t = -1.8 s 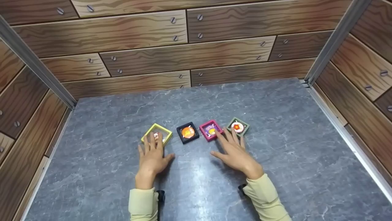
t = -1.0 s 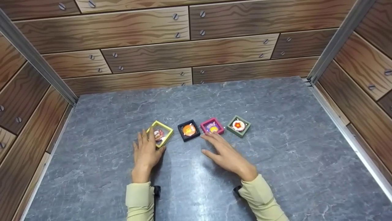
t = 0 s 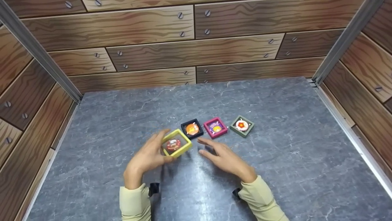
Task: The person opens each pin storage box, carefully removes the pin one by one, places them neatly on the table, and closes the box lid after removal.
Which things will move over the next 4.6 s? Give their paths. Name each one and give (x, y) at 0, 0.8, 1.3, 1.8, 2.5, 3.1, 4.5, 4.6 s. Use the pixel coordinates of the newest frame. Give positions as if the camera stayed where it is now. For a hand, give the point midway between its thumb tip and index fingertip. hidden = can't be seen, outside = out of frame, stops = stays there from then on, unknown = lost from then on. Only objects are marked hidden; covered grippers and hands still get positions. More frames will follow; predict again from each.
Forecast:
yellow pin storage box: (176, 144) (191, 150) (193, 148) (197, 150) (206, 153) (206, 151) (178, 161) (178, 161)
round red pin: (174, 145) (189, 150) (189, 148) (193, 151) (204, 156) (204, 153) (177, 160) (177, 160)
left hand: (180, 146) (194, 150) (201, 146) (205, 149) (215, 152) (216, 151) (181, 155) (179, 155)
right hand: (205, 146) (206, 145) (206, 142) (210, 143) (215, 142) (215, 142) (195, 161) (195, 161)

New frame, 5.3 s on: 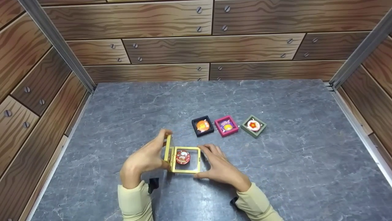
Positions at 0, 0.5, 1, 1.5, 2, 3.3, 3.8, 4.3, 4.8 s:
round red pin: (183, 158) (184, 156) (184, 154) (184, 154) (181, 155) (222, 155) (240, 155) (252, 152) (253, 151)
left hand: (179, 153) (180, 152) (180, 151) (180, 151) (181, 151) (184, 151) (186, 151) stops
right hand: (202, 162) (203, 161) (202, 158) (196, 155) (185, 157) (223, 156) (241, 156) (252, 153) (253, 153)

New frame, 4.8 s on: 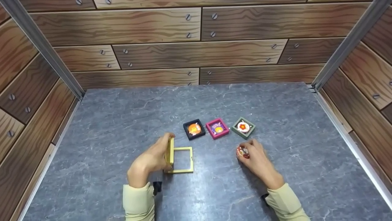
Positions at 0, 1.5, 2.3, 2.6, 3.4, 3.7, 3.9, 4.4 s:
yellow pin storage box: (180, 159) (184, 157) (186, 156) (187, 156) (187, 156) (187, 156) (189, 154) (185, 157)
left hand: (180, 155) (193, 157) (194, 159) (193, 159) (195, 157) (194, 159) (197, 159) (196, 140)
right hand: (244, 153) (201, 147) (196, 150) (196, 152) (197, 154) (197, 154) (197, 154) (203, 144)

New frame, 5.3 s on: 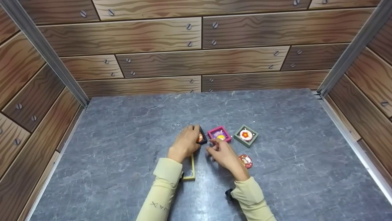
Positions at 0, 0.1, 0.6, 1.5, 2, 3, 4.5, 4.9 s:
black pin storage box: (199, 136) (200, 136) (203, 139) (206, 151) (209, 156) (214, 156) (210, 158) (209, 160)
round orange pin: (200, 138) (200, 137) (201, 140) (204, 153) (206, 158) (212, 157) (209, 159) (209, 162)
left hand: (205, 139) (205, 139) (207, 141) (212, 152) (217, 155) (222, 155) (214, 155) (214, 157)
right hand: (213, 147) (213, 147) (214, 145) (216, 152) (217, 148) (221, 146) (223, 160) (222, 163)

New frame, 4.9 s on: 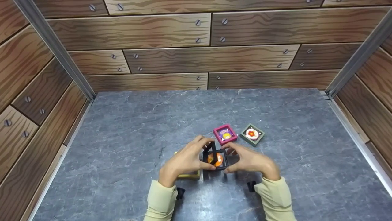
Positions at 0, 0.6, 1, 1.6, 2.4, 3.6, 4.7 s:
round orange pin: (215, 160) (218, 160) (216, 163) (216, 163) (216, 163) (215, 160) (268, 156)
left hand: (221, 156) (218, 158) (215, 160) stops
right hand: (228, 161) (230, 165) (230, 168) (229, 169) (222, 164) (218, 165) (268, 156)

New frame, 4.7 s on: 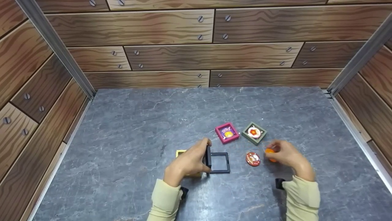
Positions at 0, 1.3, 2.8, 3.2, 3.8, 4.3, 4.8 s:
left hand: (217, 160) (217, 160) (216, 161) (219, 161) (224, 162) stops
right hand: (270, 154) (276, 153) (215, 148) (217, 150) (228, 153) (231, 156) (231, 156)

